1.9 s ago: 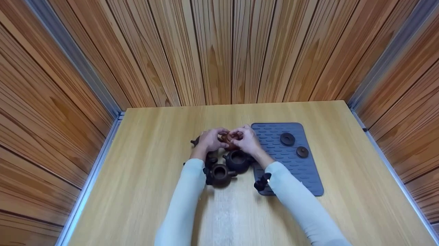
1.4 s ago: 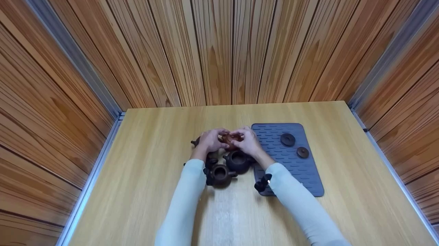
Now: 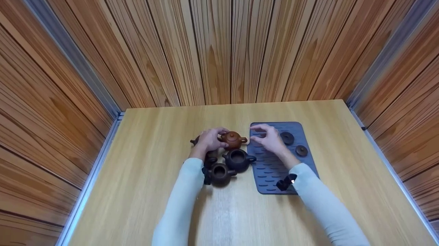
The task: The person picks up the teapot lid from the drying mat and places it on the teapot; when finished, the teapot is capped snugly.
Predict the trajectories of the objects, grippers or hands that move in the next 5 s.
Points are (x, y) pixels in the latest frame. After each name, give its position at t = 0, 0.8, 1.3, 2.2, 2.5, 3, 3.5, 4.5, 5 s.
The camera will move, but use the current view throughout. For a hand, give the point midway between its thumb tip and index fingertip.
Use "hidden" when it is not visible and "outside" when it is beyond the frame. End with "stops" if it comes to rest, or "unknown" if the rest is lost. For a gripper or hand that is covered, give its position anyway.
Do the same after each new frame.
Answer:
black clay teapot lid: (287, 138) (287, 138) (287, 138) (286, 137) (286, 137) (286, 138) (285, 137) (275, 141) (264, 140)
left hand: (232, 139) (231, 137) (233, 145) (237, 157) stops
right hand: (254, 133) (277, 133) (286, 134) (288, 136) (289, 136) (289, 136) (289, 135) (278, 140) (267, 139)

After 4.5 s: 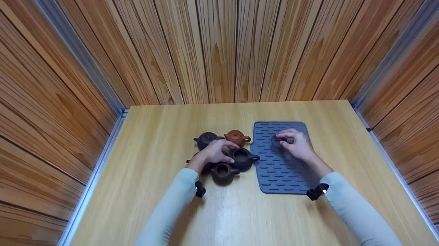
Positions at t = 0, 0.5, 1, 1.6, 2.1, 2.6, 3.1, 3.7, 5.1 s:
black clay teapot lid: (279, 140) (268, 139) (257, 143) (246, 148) (242, 153) stops
left hand: (240, 156) (240, 156) (240, 156) (239, 155) (239, 155) (240, 155) (240, 155) (239, 155) (233, 161)
right hand: (281, 139) (271, 139) (259, 142) (248, 148) (244, 151) (244, 153) (243, 155) (243, 155) (266, 146)

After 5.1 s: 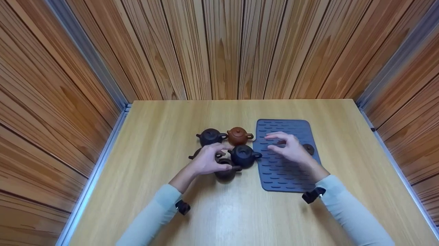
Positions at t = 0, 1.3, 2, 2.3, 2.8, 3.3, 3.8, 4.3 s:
dark brown clay teapot lid: (308, 149) (308, 149) (308, 149) (308, 149) (308, 149) (306, 149) (298, 150) (281, 151)
left hand: (235, 158) (230, 167) stops
right hand: (269, 143) (303, 142) (309, 149) (310, 148) (310, 148) (309, 148) (300, 149) (281, 151)

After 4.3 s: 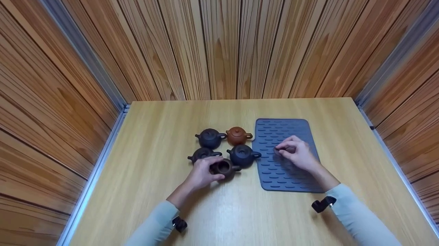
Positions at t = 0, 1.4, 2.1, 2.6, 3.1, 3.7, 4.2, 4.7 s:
dark brown clay teapot lid: (281, 150) (235, 160) (226, 164) stops
left hand: (227, 168) (227, 167) (227, 167) (227, 167) (227, 167) (227, 167) (226, 166) (212, 161)
right hand: (280, 151) (236, 159) (228, 164) (226, 166) (226, 166) (227, 164) (234, 163) (258, 157)

